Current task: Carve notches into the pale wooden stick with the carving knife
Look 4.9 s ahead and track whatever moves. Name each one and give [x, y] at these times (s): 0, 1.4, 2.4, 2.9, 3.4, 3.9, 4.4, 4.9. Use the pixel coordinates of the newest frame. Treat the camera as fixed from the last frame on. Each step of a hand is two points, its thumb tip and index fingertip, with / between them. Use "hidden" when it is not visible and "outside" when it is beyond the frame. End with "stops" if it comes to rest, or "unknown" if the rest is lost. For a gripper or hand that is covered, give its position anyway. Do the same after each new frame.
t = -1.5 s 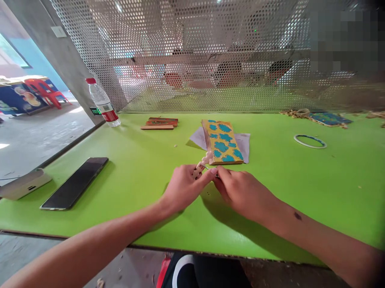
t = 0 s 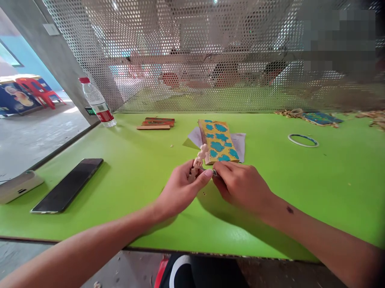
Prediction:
pale notched wooden stick: [198, 162] [193, 156] [201, 179] [204, 196] [197, 199] [197, 204] [209, 204] [229, 217]
red-handled carving knife: [216, 174] [228, 162] [231, 159] [231, 164] [237, 158] [238, 171] [252, 166] [254, 171]
left hand: [217, 170]/[200, 178] [195, 163]/[199, 152] [198, 177]/[203, 180] [199, 190]/[206, 196] [192, 197]/[201, 198] [199, 183]/[197, 182] [210, 235]/[211, 200] [199, 213]/[205, 218]
right hand: [215, 173]/[216, 176] [224, 164]/[227, 169] [225, 161]/[223, 154] [223, 167]/[219, 161] [227, 166]/[235, 151] [223, 175]/[223, 169] [241, 170]/[254, 187] [241, 166]/[261, 197]

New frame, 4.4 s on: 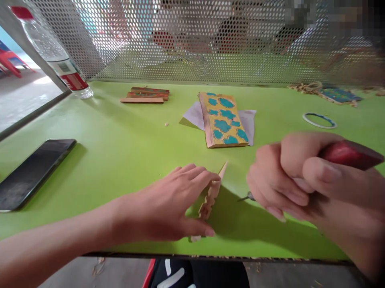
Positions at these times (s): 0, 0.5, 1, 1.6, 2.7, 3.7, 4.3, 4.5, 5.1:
pale notched wooden stick: [211, 198] [236, 214] [237, 211] [237, 208] stops
red-handled carving knife: [328, 160] hidden [310, 183] [245, 166] [242, 166] [255, 164] [239, 166] [234, 167] [244, 167]
left hand: [213, 236]/[214, 192] [199, 208]/[206, 214] unknown

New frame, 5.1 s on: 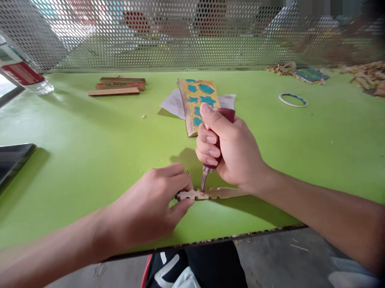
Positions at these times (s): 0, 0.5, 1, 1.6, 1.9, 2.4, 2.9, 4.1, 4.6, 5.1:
red-handled carving knife: [216, 152] [232, 150] [213, 153] [227, 149] [231, 150] [248, 142] [252, 142] [217, 156] [228, 149] [243, 144]
left hand: [188, 194]/[187, 200] [191, 194]/[196, 201] [190, 192]/[190, 202] [191, 191]/[190, 202] [193, 192]/[194, 201] stops
right hand: [198, 99]/[218, 134] [203, 111]/[236, 145] [192, 98]/[216, 131] [214, 92]/[231, 135] [210, 100]/[233, 139] [206, 106]/[243, 155] [203, 115]/[246, 162] [208, 100]/[218, 132] [226, 87]/[232, 136] [211, 111]/[236, 145]

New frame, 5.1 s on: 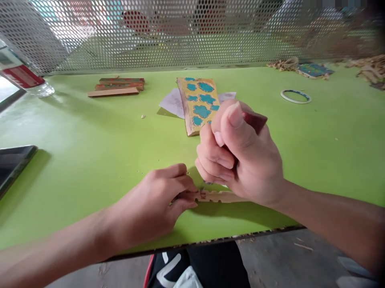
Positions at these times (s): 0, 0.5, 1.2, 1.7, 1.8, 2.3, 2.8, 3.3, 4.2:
pale notched wooden stick: [219, 197] [220, 197] [220, 197] [220, 196] [220, 198] [221, 199] [222, 197] [221, 196] [214, 217]
red-handled carving knife: [241, 144] [209, 154] [217, 152] [218, 155] [217, 155] [212, 156] [216, 154] [227, 151] [225, 152]
left hand: [189, 192]/[194, 201] [191, 193]/[191, 203] [191, 193]/[193, 201] [190, 192]/[194, 199] [190, 192]/[194, 199] [191, 194]/[195, 200] [191, 196]/[200, 200] [187, 196]/[187, 208] [185, 193]/[188, 197]
right hand: [206, 110]/[233, 144] [195, 97]/[213, 133] [209, 90]/[219, 134] [216, 92]/[222, 133] [211, 95]/[218, 131] [211, 102]/[214, 130] [217, 97]/[219, 127] [230, 82]/[228, 131] [202, 163]/[206, 166]

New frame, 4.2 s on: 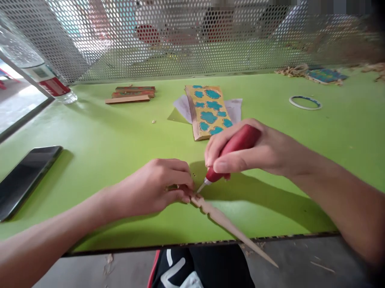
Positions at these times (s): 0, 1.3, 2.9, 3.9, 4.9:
pale notched wooden stick: [219, 218] [202, 220] [204, 221] [184, 214] [184, 212]
red-handled carving knife: [230, 155] [212, 159] [211, 158] [215, 187] [214, 190]
left hand: [191, 193]/[195, 198] [185, 195]/[189, 197] [182, 197]/[186, 198] [179, 184]/[188, 187] [180, 184]/[188, 188]
right hand: [209, 164]/[212, 168] [208, 160]/[205, 161] [200, 157]/[202, 159] [209, 190]/[213, 194] [216, 196]/[216, 205]

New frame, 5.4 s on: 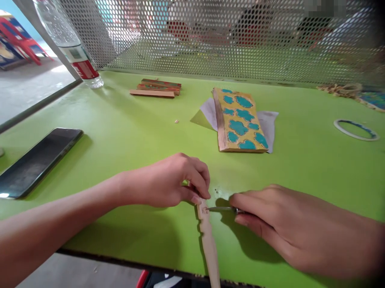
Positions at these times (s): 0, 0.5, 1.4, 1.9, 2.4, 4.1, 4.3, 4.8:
pale notched wooden stick: [207, 238] [207, 238] [232, 208] [229, 200] [230, 201] [239, 225] [238, 224] [237, 227]
red-handled carving knife: [242, 212] [243, 212] [253, 206] [257, 214] hidden hidden [267, 210] [264, 210]
left hand: [199, 201]/[210, 208] [200, 201]/[209, 207] [202, 205]/[204, 202] [203, 205]/[200, 206] [202, 205]/[203, 206] [213, 214]/[210, 209] [214, 210]/[210, 208] [210, 209]/[207, 206]
right hand: [239, 215]/[247, 225] [240, 220]/[247, 233] [250, 211]/[251, 220] [248, 219]/[245, 217] unknown

